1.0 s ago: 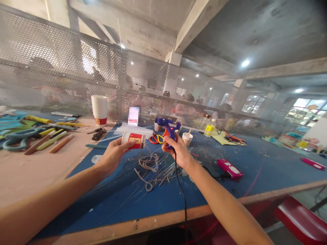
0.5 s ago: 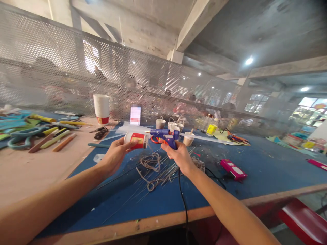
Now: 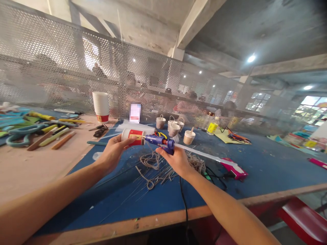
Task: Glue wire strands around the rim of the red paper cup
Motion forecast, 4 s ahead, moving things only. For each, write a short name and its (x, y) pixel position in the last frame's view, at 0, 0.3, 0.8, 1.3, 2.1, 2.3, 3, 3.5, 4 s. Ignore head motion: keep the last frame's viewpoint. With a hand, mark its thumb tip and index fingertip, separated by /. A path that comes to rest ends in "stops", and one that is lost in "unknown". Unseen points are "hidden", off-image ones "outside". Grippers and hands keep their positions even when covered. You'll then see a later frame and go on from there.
right hand: (157, 150)/(159, 150) (157, 149)/(158, 148) (157, 149)/(158, 147) (157, 149)/(158, 145) (158, 149)/(159, 145) (158, 148)/(160, 144) (160, 147)/(162, 144) (161, 145)/(162, 142) (161, 145)/(163, 142)

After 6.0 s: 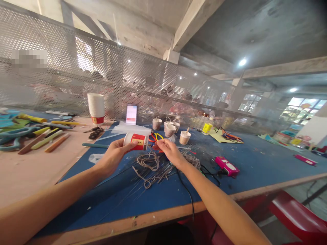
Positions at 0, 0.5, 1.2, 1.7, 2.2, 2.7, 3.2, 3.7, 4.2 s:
red and white paper cup: (136, 142) (138, 145) (142, 150) stops
left hand: (139, 141)/(141, 142) (141, 145)/(144, 145) (146, 150)/(148, 151) stops
right hand: (158, 142)/(155, 145) (153, 147)/(153, 151) (155, 146)/(156, 148) stops

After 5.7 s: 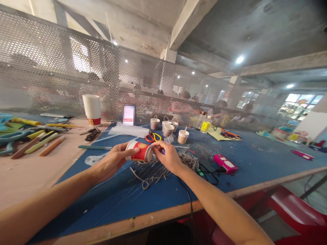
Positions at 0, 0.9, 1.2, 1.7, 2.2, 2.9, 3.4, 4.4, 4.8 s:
red and white paper cup: (139, 151) (137, 148) (134, 143) (131, 141) (130, 140) (130, 141) (128, 141) stops
blue hot glue gun: (162, 150) (162, 150) (162, 150) (163, 149) (163, 138) (160, 132) (155, 141) (154, 144) (154, 144)
left hand: (141, 149)/(144, 149) (141, 147)/(142, 147) (138, 144)/(139, 143) (135, 141)/(135, 141) (134, 140)/(134, 139) (134, 141)/(134, 140) (132, 139)/(132, 139) stops
right hand: (152, 148)/(150, 147) (151, 148)/(152, 150) (146, 158)/(146, 160) (162, 150)/(170, 154) (164, 138)/(166, 145) (158, 141)/(158, 141) (152, 149)/(153, 146) stops

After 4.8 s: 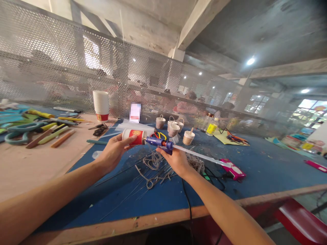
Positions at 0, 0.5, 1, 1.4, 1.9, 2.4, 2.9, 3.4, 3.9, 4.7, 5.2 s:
blue hot glue gun: (161, 144) (161, 144) (161, 143) (161, 143) (162, 143) (163, 142) (164, 141) (164, 141) (168, 135) (163, 145) (170, 150)
right hand: (157, 150)/(160, 145) (157, 150)/(160, 145) (157, 149)/(160, 145) (157, 149)/(161, 144) (158, 148)/(162, 144) (159, 147)/(163, 145) (160, 146)/(163, 144) (160, 146)/(163, 142) (164, 141)/(166, 143) (162, 148)/(169, 154) (161, 143)/(160, 146)

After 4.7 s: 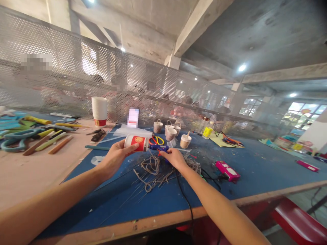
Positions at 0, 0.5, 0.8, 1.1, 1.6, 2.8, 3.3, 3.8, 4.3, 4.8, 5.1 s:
red and white paper cup: (136, 143) (137, 144) (138, 145) (141, 148) (143, 151) stops
blue hot glue gun: (160, 148) (169, 153) stops
left hand: (141, 143)/(141, 142) (141, 144)/(142, 143) (142, 147)/(143, 145) (146, 150)/(146, 149) (149, 153)/(149, 153) (149, 156)/(151, 152) (150, 156)/(151, 152) (149, 156)/(150, 153) (149, 155)/(150, 154) (148, 157)/(149, 156) (151, 158)/(151, 156)
right hand: (159, 152)/(167, 158) (159, 147)/(158, 150) (151, 155)/(151, 157) (155, 152)/(155, 153) (156, 151)/(156, 152) (157, 150)/(158, 152) (157, 150)/(158, 152) stops

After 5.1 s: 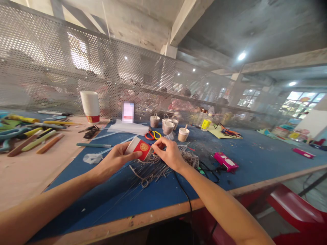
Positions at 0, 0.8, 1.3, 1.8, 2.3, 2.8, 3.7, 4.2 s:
red and white paper cup: (139, 148) (139, 148) (139, 148) (139, 148) (139, 148) (139, 145) (137, 144) (133, 140)
left hand: (145, 153)/(146, 151) (144, 153)/(145, 148) (143, 152)/(145, 149) (144, 155)/(146, 150) (142, 152)/(146, 149) (141, 149)/(144, 145) (140, 145)/(143, 145) (137, 141)/(140, 141)
right hand: (152, 146)/(154, 149) (152, 145)/(155, 148) (152, 145)/(155, 149) (153, 145)/(156, 149) (153, 145)/(157, 148) (157, 138)/(152, 141) (152, 144)/(152, 139) (150, 148)/(151, 149)

